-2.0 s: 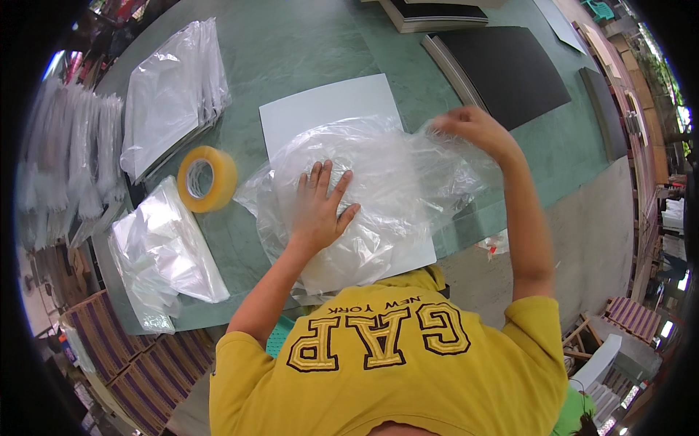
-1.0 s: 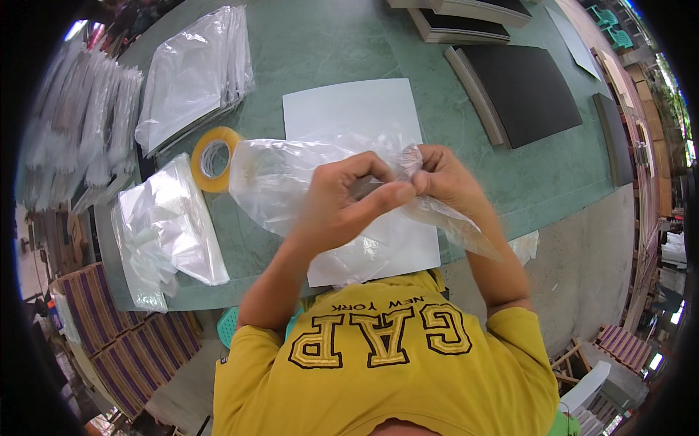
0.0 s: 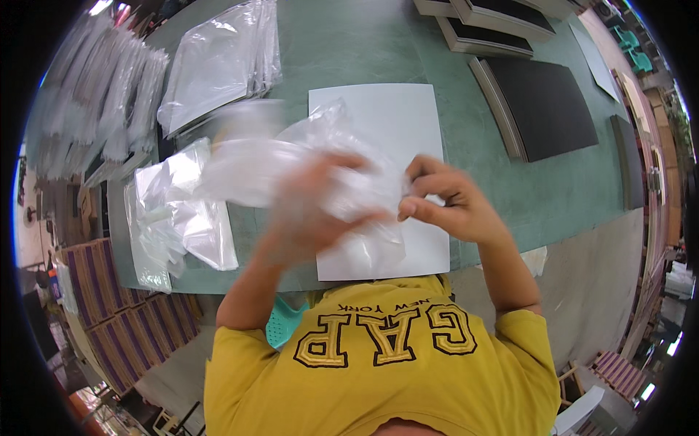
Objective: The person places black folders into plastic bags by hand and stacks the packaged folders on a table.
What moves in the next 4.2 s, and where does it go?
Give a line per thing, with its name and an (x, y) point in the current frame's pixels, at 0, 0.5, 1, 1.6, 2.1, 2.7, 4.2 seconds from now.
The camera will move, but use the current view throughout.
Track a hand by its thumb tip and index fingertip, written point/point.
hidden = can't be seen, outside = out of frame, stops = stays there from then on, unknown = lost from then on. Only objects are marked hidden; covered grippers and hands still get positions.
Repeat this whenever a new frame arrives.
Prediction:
clear plastic bag: (349, 185) (361, 205) (404, 202) (328, 145) (368, 93) (380, 121) (360, 193)
clear plastic bag: (251, 163) (361, 176) (300, 181) (273, 189) (281, 167) (281, 200) (252, 267)
black and white folder: (379, 178) (379, 178) (379, 178) (379, 178) (379, 178) (381, 169) (361, 193)
left hand: (357, 201)/(348, 180) (339, 146)/(353, 165) (321, 251)/(330, 236) (250, 151)/(249, 144) (296, 99)/(302, 89) (301, 221)/(307, 222) (314, 300)/(313, 293)
right hand: (420, 210)/(418, 196) (391, 246)/(383, 247) (436, 216)/(417, 194) (427, 138)/(413, 123) (444, 92)/(434, 83) (456, 209)/(458, 212) (455, 281)/(454, 275)

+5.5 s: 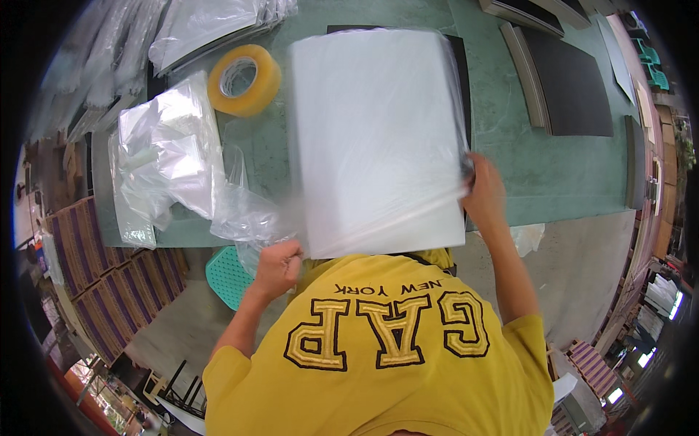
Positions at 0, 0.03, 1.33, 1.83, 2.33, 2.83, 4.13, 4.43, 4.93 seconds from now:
clear plastic bag: (377, 136) (386, 137) outside outside outside stops
clear plastic bag: (246, 216) (249, 215) (248, 83) (261, 86) (410, 73) (409, 135) (427, 84) (451, 109) (383, 155)
black and white folder: (380, 144) (386, 144) outside outside outside stops
left hand: (291, 257)/(293, 258) (293, 259)/(296, 259) (189, 20)/(199, 19) (197, 42)/(205, 43) (379, 8)/outside (415, 121)/(409, 87) (437, 137)/(427, 118) (423, 79)/(422, 89) (370, 85)/(379, 107)
right hand: (468, 192)/(468, 160) (470, 202)/(470, 173) (442, 214)/(436, 205) (435, 185)/(433, 175) (422, 93)/(421, 86) (468, 165)/(461, 163) (495, 111)/(490, 103) (511, 69)/(496, 84) (414, 206)/(410, 196)

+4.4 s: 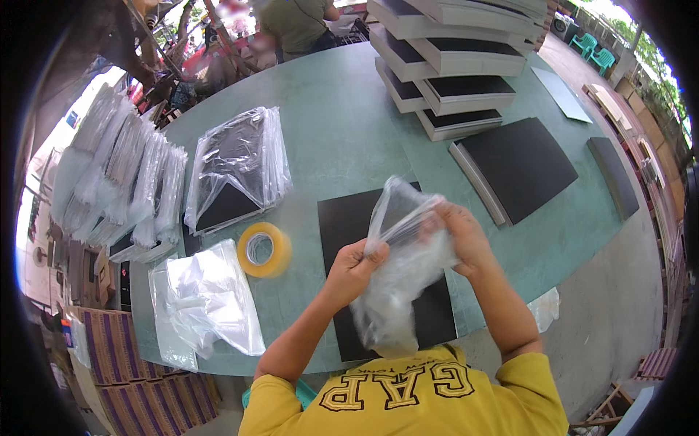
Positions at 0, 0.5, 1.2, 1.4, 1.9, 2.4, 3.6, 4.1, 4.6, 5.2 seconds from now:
clear plastic bag: (399, 262) (361, 304) (414, 266) (360, 253) (364, 288) (363, 218) (380, 242) (362, 244) (370, 241) (385, 276)
left hand: (377, 247)/(381, 251) (336, 271)/(346, 281) (366, 335)/(366, 327) (316, 289)/(312, 273) (320, 282)/(322, 274) (296, 224)/(297, 209) (322, 318)/(324, 318) (400, 286)/(393, 265) (371, 283)/(374, 272) (334, 367)/(334, 358)
right hand: (430, 218)/(424, 232) (397, 330)/(397, 323) (451, 241)/(443, 234) (427, 300)/(413, 295) (449, 313)/(439, 305) (432, 199)/(419, 184) (466, 291)/(467, 309) (400, 270)/(402, 258) (393, 286)/(385, 256) (467, 337)/(465, 328)

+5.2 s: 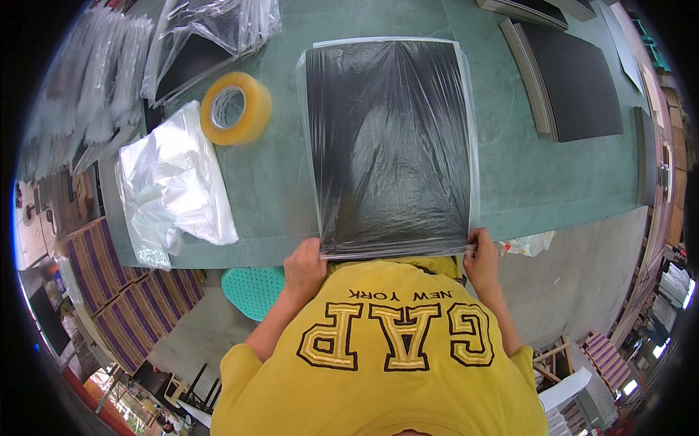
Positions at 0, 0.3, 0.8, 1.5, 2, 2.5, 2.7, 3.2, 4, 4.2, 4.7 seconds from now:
clear plastic bag: (391, 147) (404, 146) (239, 18) (205, 19) stops
black and white folder: (390, 147) (404, 146) (237, 18) (203, 23) stops
clear plastic bag: hidden hidden hidden (158, 179) (171, 192) (118, 195) (179, 155) (328, 131) (323, 133) (375, 137) (358, 160)
clear plastic bag: hidden hidden hidden hidden (167, 203) (118, 205) (169, 172) (297, 143) (290, 140) (331, 153) (295, 165)
left hand: (317, 255)/(317, 244) (329, 256)/(332, 236) (182, 78)/(175, 66) (187, 62)/(192, 61) (182, 170)/(173, 172) (76, 225)/(85, 204) (175, 135)/(189, 129) (389, 127)/(369, 95) (408, 131)/(400, 118) (284, 137)/(285, 132) (378, 155)/(371, 151)
right hand: (472, 245)/(473, 234) (474, 253)/(469, 253) (430, 259)/(421, 254) (428, 217)/(424, 207) (425, 215)/(421, 205) (454, 199)/(452, 195) (404, 196)/(402, 152) (416, 180)/(399, 167) (414, 114)/(408, 121) (489, 126)/(482, 126) (412, 148)/(408, 159)

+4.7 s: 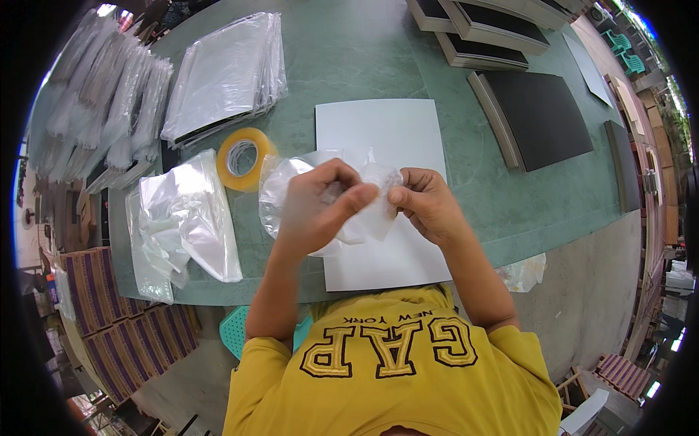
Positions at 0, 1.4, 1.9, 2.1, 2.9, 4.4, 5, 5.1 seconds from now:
black and white folder: (383, 193) (383, 193) (383, 193) (383, 193) (383, 193) (389, 188) (404, 187) (395, 193)
clear plastic bag: (349, 202) (362, 253) (350, 237) (395, 224) (377, 116) (382, 137) (400, 135) (390, 163)
clear plastic bag: (300, 202) (357, 264) (289, 167) (296, 192) (307, 175) (298, 224) (294, 227) (272, 243)
left hand: (364, 192)/(359, 191) (304, 206)/(326, 194) (295, 212)/(301, 205) (318, 273)/(317, 268) (300, 123)/(315, 104) (414, 177)/(406, 171) (329, 152)/(330, 135) (323, 211)/(327, 191)
right hand: (390, 186)/(389, 197) (415, 297)/(400, 280) (424, 282)/(431, 273) (450, 218)/(451, 210) (445, 113)/(433, 101) (452, 191)/(457, 189) (470, 198)/(469, 178) (467, 232)/(467, 212)

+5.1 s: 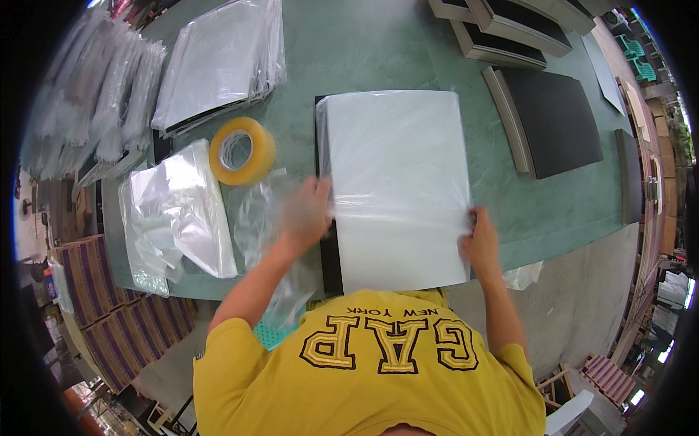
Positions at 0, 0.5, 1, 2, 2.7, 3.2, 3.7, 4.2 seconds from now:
black and white folder: (399, 191) (404, 204) (389, 208) (206, 62) (216, 64) stops
clear plastic bag: (395, 158) (400, 205) (380, 208) (211, 59) (220, 62) stops
clear plastic bag: (268, 240) (270, 311) (274, 303) (268, 201) (328, 178) (377, 204) stops
left hand: (322, 206)/(326, 185) (331, 299)/(333, 294) (339, 298)/(342, 283) (197, 103)/(216, 103) (392, 185)/(394, 161) (416, 197)/(410, 154) (411, 200)/(408, 167) (413, 195)/(407, 184)
right hand: (470, 235)/(472, 214) (472, 294)/(468, 287) (461, 257)/(466, 250) (419, 242)/(412, 239) (402, 179)/(398, 179) (468, 224)/(457, 227) (473, 174)/(468, 182) (456, 197)/(454, 203)

